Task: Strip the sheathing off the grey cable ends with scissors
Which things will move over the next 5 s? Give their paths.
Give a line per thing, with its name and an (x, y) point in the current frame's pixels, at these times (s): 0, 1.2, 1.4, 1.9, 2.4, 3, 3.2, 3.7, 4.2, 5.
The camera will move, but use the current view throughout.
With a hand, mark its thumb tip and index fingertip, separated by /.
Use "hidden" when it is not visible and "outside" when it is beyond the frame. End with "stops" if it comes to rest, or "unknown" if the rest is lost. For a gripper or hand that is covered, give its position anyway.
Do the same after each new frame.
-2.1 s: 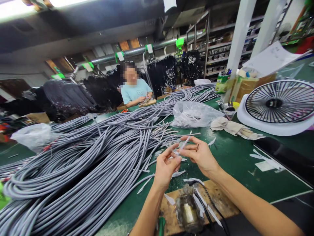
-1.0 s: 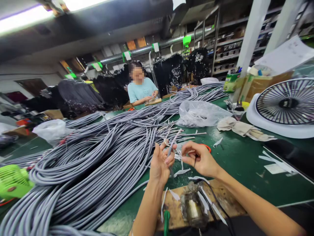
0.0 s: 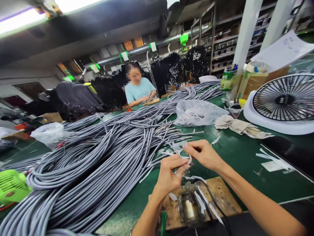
grey cable: (180, 159) (169, 150) (170, 151) (175, 149) (170, 148) (177, 152) (178, 154) (181, 156) (175, 153) (174, 150)
left hand: (188, 164)/(193, 163) (171, 151)/(174, 147) (173, 153)/(175, 148) (178, 153)/(178, 146) (172, 150)/(173, 144) (178, 155)/(180, 150) (181, 157)/(183, 153) (180, 159)/(184, 156) (178, 156)/(181, 154) (174, 151)/(175, 149)
right hand: (183, 148)/(195, 160) (178, 154)/(180, 165) (178, 153)/(181, 164) (181, 148)/(180, 156) (179, 151)/(183, 161) (184, 144)/(181, 147) (183, 146)/(183, 152) (184, 149)/(189, 158) (183, 152)/(181, 151) (185, 147)/(185, 152)

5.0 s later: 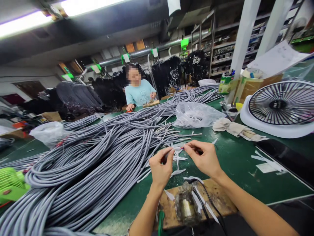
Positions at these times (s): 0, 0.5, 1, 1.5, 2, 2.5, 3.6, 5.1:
red-handled scissors: (197, 151) (197, 151) (197, 151) (197, 151) (197, 151) (197, 151) (191, 152) (191, 148)
grey cable: (173, 150) (178, 158) (181, 154) (176, 150) (177, 149) (183, 157) (169, 148) (175, 150)
left hand: (173, 151)/(173, 150) (181, 158)/(181, 159) (183, 158)/(182, 155) (178, 153)/(175, 145) (178, 153)/(178, 149) (183, 161)/(187, 159) (172, 152)/(171, 146) (178, 151)/(177, 145)
right hand: (183, 147)/(183, 152) (185, 146)/(187, 151) (191, 141)/(193, 146) (181, 149)/(179, 143) (181, 150)/(182, 152) (183, 144)/(188, 150) (196, 152)/(194, 151) (180, 150)/(185, 150)

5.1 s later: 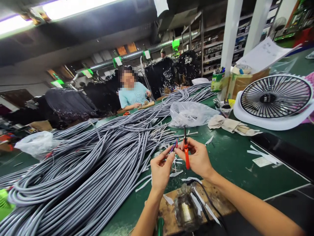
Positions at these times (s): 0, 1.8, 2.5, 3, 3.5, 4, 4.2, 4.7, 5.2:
red-handled scissors: (186, 149) (187, 142) (194, 150) stops
grey cable: (170, 151) (143, 162) hidden hidden hidden hidden hidden hidden hidden
grey cable: hidden hidden hidden (154, 147) (164, 147) (174, 152) (172, 152) (165, 152) (165, 153)
strip of grey sheathing: hidden hidden hidden hidden (198, 131) (188, 141) (189, 142) (187, 186) (187, 186)
left hand: (174, 153)/(173, 146) (141, 169)/(140, 160) outside (157, 148)/(157, 146) (164, 152)/(167, 148) (174, 159)/(177, 151) (172, 159)/(175, 150) (166, 158)/(167, 149) (165, 160)/(167, 151)
right hand: (176, 151)/(181, 151) (184, 142)/(189, 147) (174, 167)/(176, 167) (186, 155)/(183, 157) (185, 127)/(181, 133) (173, 144)/(176, 150) (175, 143)/(177, 150) (174, 146)/(177, 148) (173, 154)/(173, 160)

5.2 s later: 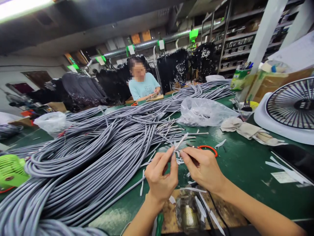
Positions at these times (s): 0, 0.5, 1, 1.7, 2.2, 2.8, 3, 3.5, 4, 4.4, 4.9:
left hand: (173, 158)/(176, 149) (172, 159)/(175, 150) (175, 161)/(179, 152) (173, 158)/(177, 150) (172, 160)/(176, 151) (175, 161)/(179, 152) (175, 160)/(178, 153) (170, 158)/(171, 153) (172, 160)/(174, 155) (175, 162)/(177, 156) (171, 159)/(173, 156)
right hand: (182, 153)/(182, 159) (182, 157)/(180, 162) (181, 155)/(181, 166) (180, 154)/(180, 166) (181, 154)/(180, 164) (182, 157)/(180, 163) (183, 161)/(180, 164) (186, 155)/(184, 159) (183, 156)/(182, 160) (181, 160)/(179, 165) (185, 157)/(183, 161)

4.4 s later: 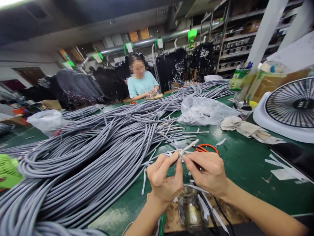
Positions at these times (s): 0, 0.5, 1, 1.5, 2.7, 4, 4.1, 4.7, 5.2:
grey cable: (180, 153) (177, 152) (177, 152) (181, 153) (178, 150) (177, 149) (179, 149) (174, 143) (173, 146)
left hand: (178, 160)/(181, 154) (174, 158)/(177, 154) (174, 159)/(177, 154) (178, 160)/(182, 153) (178, 155)/(179, 151) (177, 154)/(179, 149) (179, 154)/(180, 149) (175, 147)/(176, 145) (173, 150)/(176, 145)
right hand: (185, 158)/(183, 164) (189, 155)/(187, 159) (188, 156)/(186, 161) (186, 152)/(186, 163) (186, 152)/(183, 156) (184, 152)/(182, 158) (184, 151)/(184, 160) (189, 189)/(183, 190) (183, 152)/(180, 158)

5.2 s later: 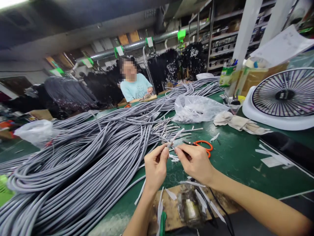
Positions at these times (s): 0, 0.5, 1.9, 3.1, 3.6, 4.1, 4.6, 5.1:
grey cable: (168, 146) (168, 147) (159, 141) (163, 145) (167, 149) (169, 150) (151, 141) (173, 149)
left hand: (168, 149)/(170, 144) (168, 149)/(172, 145) (161, 143)/(165, 142) (163, 150)/(166, 146) (167, 152)/(171, 150) (169, 150)/(173, 151) (156, 142)/(158, 150) (173, 150)/(176, 157)
right hand: (177, 150)/(175, 156) (177, 150)/(177, 158) (176, 173)/(174, 180) (180, 146)/(178, 149) (181, 148)/(179, 151) (178, 156)/(176, 159) (172, 180)/(174, 184) (176, 146)/(176, 152)

